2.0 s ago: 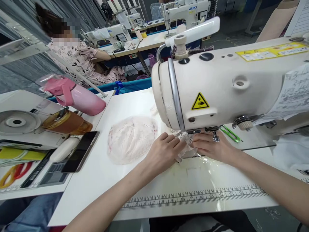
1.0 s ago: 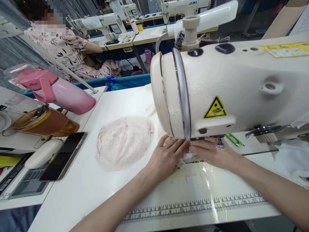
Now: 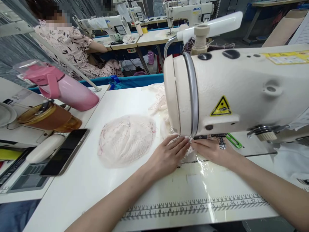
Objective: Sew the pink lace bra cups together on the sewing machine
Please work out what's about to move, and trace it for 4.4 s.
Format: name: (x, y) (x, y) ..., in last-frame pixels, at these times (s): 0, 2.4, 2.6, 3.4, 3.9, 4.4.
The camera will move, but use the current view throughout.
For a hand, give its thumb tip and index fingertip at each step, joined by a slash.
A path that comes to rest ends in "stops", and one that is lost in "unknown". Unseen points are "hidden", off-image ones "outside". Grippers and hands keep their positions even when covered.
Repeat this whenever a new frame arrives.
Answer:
pink lace bra cup: (187, 148) (181, 139) (182, 140) (178, 142) stops
left hand: (181, 154)/(191, 145) (181, 151)/(188, 145) (180, 148)/(184, 149) (181, 154)/(177, 160) (183, 159)/(188, 147) (174, 156)/(187, 143)
right hand: (199, 145)/(192, 146) (204, 145)/(188, 143) (201, 145)/(189, 141) (191, 158)/(189, 157) (191, 162)/(188, 165) (189, 163)/(185, 165)

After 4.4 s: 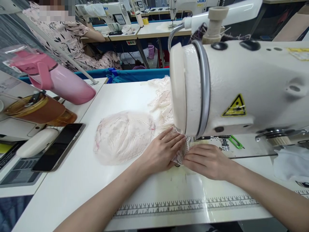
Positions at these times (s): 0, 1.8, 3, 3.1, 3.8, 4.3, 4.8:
pink lace bra cup: (177, 139) (173, 130) (170, 126) (169, 125) (171, 125) (169, 124) (167, 123)
left hand: (174, 155)/(187, 142) (184, 153)/(185, 150) (183, 150)/(189, 141) (183, 150)/(189, 141) (184, 149)/(189, 142) (183, 149)/(188, 139) (183, 148)/(187, 137)
right hand: (188, 162)/(185, 164) (198, 150)/(190, 152) (198, 144)/(191, 144) (200, 142)/(190, 144) (199, 142)/(190, 138) (197, 149)/(188, 140) (193, 150)/(188, 136)

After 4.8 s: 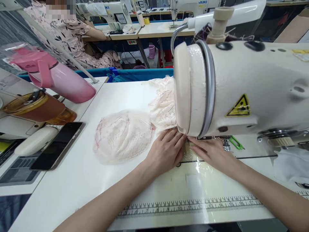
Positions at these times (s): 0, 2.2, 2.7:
pink lace bra cup: (123, 137) outside (190, 168)
left hand: (183, 148)/(187, 138) outside (180, 140)/(178, 141)
right hand: (194, 150)/(189, 137) (201, 141)/(196, 137) (204, 136)/(210, 147)

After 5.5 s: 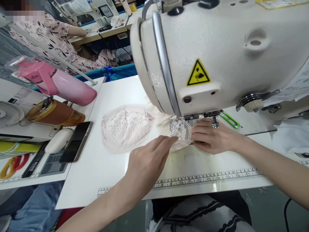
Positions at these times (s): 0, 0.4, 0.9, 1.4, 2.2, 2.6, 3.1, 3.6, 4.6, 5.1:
pink lace bra cup: (178, 133) (176, 131) (175, 130) (173, 129) (172, 128) (170, 125) (169, 124) (170, 123) (169, 123) (167, 119)
left hand: (168, 146)/(177, 140) (186, 144)/(186, 144) (182, 142)/(183, 145) (182, 144)/(188, 140) (181, 142)/(185, 139) (176, 136)/(181, 131) (179, 136)/(183, 126) (182, 137)/(187, 126) (180, 135)/(185, 132) (174, 135)/(183, 122)
right hand: (197, 141)/(196, 142) (197, 138)/(194, 139) (194, 139)/(190, 142) (195, 136)/(190, 137) (192, 136)/(187, 138) (190, 136)/(182, 140) (192, 131)/(187, 135) (194, 130)/(188, 130) (194, 129)/(185, 127) (191, 132)/(183, 133)

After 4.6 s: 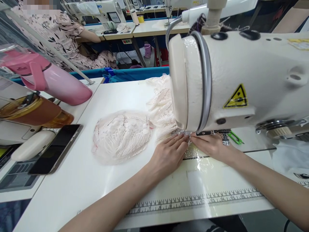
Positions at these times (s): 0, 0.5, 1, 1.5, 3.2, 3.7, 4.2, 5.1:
left hand: (185, 148)/(189, 145) (178, 147)/(190, 135) (179, 149)/(188, 138) (181, 147)/(188, 147) (178, 146)/(186, 139) (178, 151)/(187, 140) (184, 151)/(188, 138) (184, 152)/(192, 142)
right hand: (197, 142)/(189, 140) (195, 145)/(187, 146) (195, 147)/(187, 150) (192, 148)/(187, 141) (193, 148)/(185, 150) unknown

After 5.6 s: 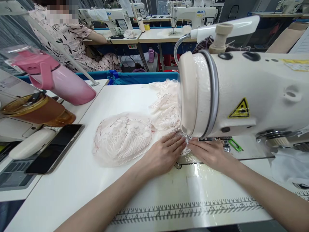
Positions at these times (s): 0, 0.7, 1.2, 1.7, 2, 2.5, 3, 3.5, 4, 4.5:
pink lace bra cup: (176, 131) (174, 129) (173, 129) (174, 130) (175, 130) (174, 130) (171, 128) (172, 127) stops

